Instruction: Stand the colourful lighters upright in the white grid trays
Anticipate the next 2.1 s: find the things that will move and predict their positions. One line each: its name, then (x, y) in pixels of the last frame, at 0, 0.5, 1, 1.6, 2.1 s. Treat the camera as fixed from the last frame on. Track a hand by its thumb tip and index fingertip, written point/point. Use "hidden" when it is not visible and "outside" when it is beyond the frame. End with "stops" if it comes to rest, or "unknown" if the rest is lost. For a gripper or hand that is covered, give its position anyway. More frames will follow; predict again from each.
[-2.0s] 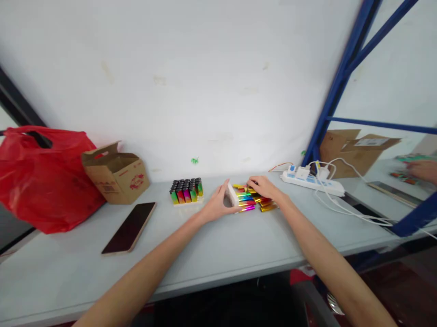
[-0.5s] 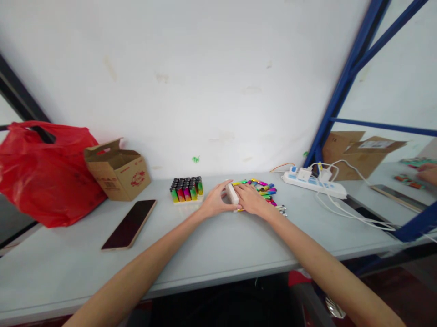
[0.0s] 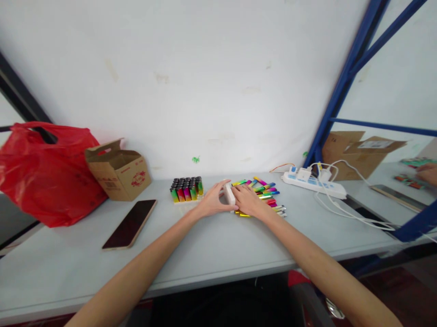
white grid tray: (229, 194) (227, 183) (234, 180) (240, 177) (234, 176)
left hand: (235, 208)/(230, 181) (232, 181)/(225, 172) unknown
right hand: (232, 197)/(231, 194) (240, 186)/(238, 186) (241, 187)/(240, 188) (241, 187)/(240, 190) (237, 186)/(237, 182)

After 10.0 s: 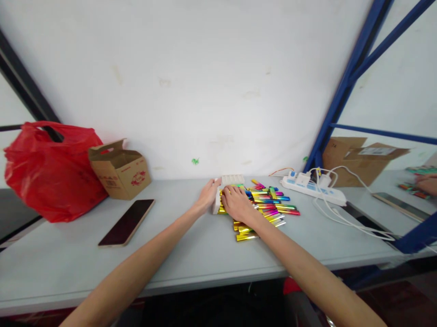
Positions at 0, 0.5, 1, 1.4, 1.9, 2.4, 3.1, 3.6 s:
white grid tray: (217, 200) (216, 200) (215, 201) (215, 199) (217, 198) (206, 188) (210, 181) (202, 181)
right hand: (223, 196)/(223, 194) (223, 196)/(222, 192) (219, 204)/(219, 194) stops

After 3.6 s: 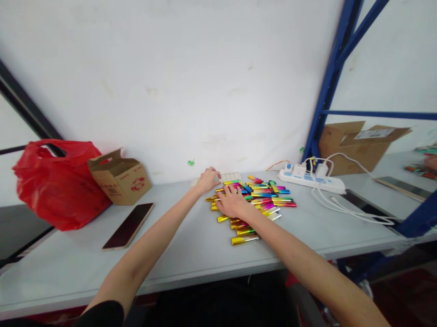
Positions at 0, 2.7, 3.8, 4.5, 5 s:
white grid tray: (230, 176) (179, 206) (208, 209) stops
blue and gold lighter: hidden (217, 178) (189, 185) (182, 199) (183, 198)
left hand: (219, 183)/(220, 180) (149, 245)/(149, 256) (200, 223)/(200, 208) stops
right hand: (216, 201)/(218, 195) (226, 172)/(228, 176) (199, 185)/(208, 193) (197, 198)/(202, 197) (236, 184)/(232, 183)

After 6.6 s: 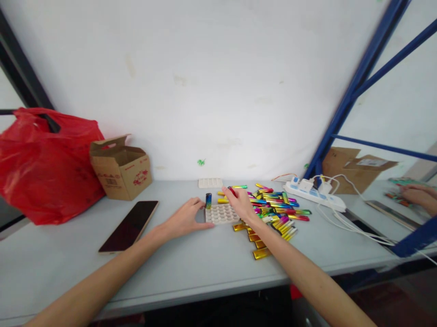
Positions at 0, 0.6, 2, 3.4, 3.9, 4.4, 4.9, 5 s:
red and gold lighter: (232, 193) (216, 201) (209, 201) stops
silver and gold lighter: hidden hidden (279, 203) (225, 195) (226, 199) (220, 207) (212, 208) (210, 209)
right hand: (222, 187)/(232, 201) (211, 200)/(220, 208) (280, 206)/(277, 207) (223, 184)/(224, 201) (223, 188)/(227, 206) (214, 200)/(219, 204) (211, 205)/(214, 207) (209, 211)/(215, 212)

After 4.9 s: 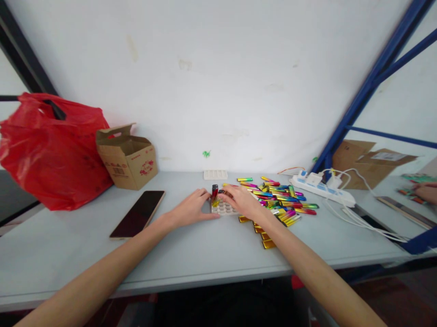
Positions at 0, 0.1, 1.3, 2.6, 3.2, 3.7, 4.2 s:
blue and gold lighter: hidden hidden (282, 187) (231, 189) (223, 192) (217, 201) (215, 202)
right hand: (217, 196)/(220, 198) (214, 201)/(221, 203) (283, 190)/(279, 185) (228, 178)/(234, 194) (218, 192)/(222, 195) (215, 200)/(219, 203) (211, 202)/(217, 202)

